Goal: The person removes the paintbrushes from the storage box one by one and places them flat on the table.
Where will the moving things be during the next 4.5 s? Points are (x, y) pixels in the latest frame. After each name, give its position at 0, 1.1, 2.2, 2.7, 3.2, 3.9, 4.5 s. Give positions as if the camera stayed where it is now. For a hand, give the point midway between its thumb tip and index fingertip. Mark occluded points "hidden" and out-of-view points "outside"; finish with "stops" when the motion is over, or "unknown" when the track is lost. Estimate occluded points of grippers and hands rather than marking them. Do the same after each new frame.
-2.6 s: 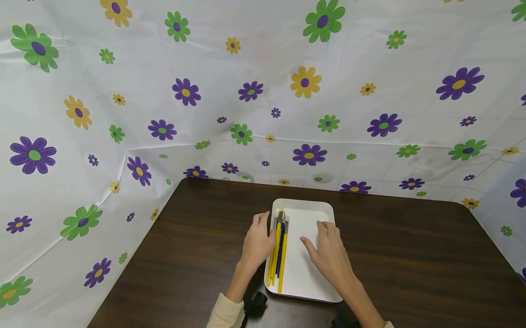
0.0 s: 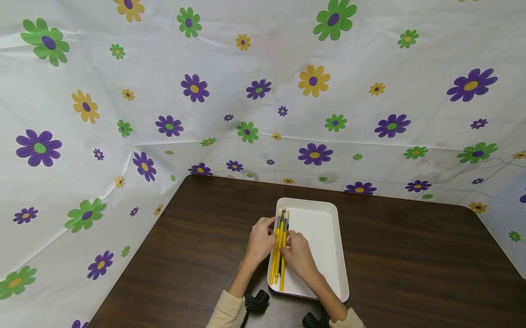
yellow paintbrush with silver ferrule: (284, 251) (287, 249) (306, 240) (318, 234) (327, 232) (340, 231) (349, 233)
right hand: (285, 242) (292, 241) (310, 230) (322, 227) (331, 225) (345, 225) (356, 227)

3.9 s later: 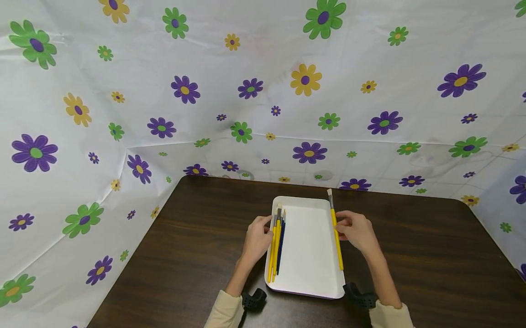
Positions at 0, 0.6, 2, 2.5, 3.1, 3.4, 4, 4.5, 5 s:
yellow paintbrush with silver ferrule: (335, 230) (345, 230) (357, 244) stops
right hand: (341, 223) (351, 225) (364, 238) (367, 236) (366, 231) (364, 229) (359, 226) (352, 225) (339, 226)

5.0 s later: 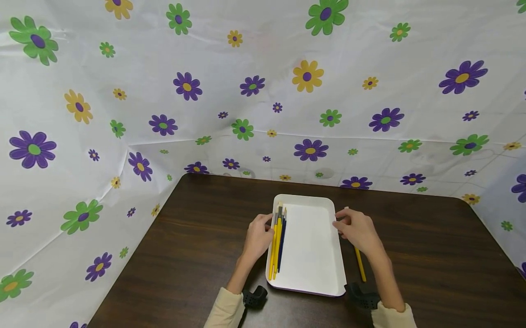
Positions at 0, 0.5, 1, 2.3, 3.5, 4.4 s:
right hand: (341, 223) (330, 223) (317, 226) (292, 238) (283, 243) (281, 240)

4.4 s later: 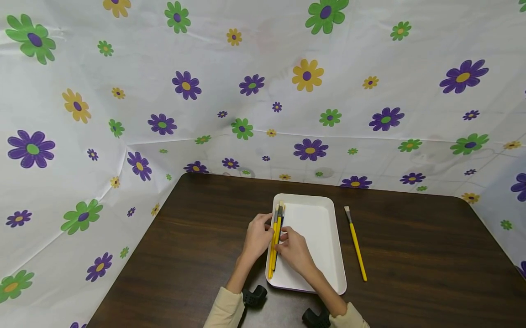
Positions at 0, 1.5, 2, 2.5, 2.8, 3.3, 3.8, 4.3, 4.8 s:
yellow paintbrush with dark ferrule: (277, 237) (277, 238) (277, 237) (278, 237) (278, 237) (280, 237) (284, 236) (292, 226) (303, 221)
right hand: (281, 239) (282, 241) (282, 242) (282, 241) (283, 241) (284, 239) (288, 238) (297, 232) (308, 226)

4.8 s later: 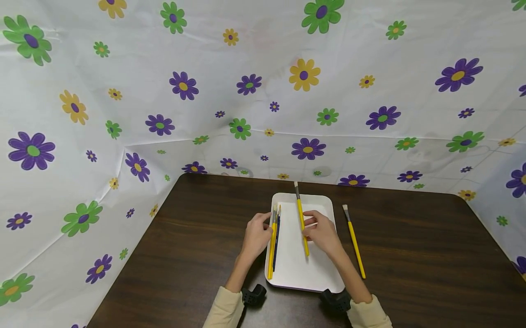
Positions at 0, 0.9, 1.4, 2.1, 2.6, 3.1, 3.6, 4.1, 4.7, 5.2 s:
yellow paintbrush with dark ferrule: (302, 220) (315, 216) (324, 215) (336, 215) (343, 215) (349, 218) (354, 224) (359, 228) (360, 233) (361, 237)
right hand: (307, 225) (319, 219) (330, 216) (341, 213) (348, 213) (355, 219) (361, 223) (365, 228) (367, 233) (367, 237)

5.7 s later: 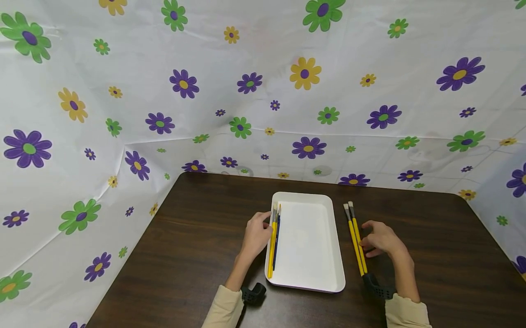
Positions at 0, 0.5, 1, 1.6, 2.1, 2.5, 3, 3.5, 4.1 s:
right hand: (368, 237) (369, 233) (370, 224) (368, 217) (360, 214) (356, 215) (351, 215) (340, 216) (327, 219)

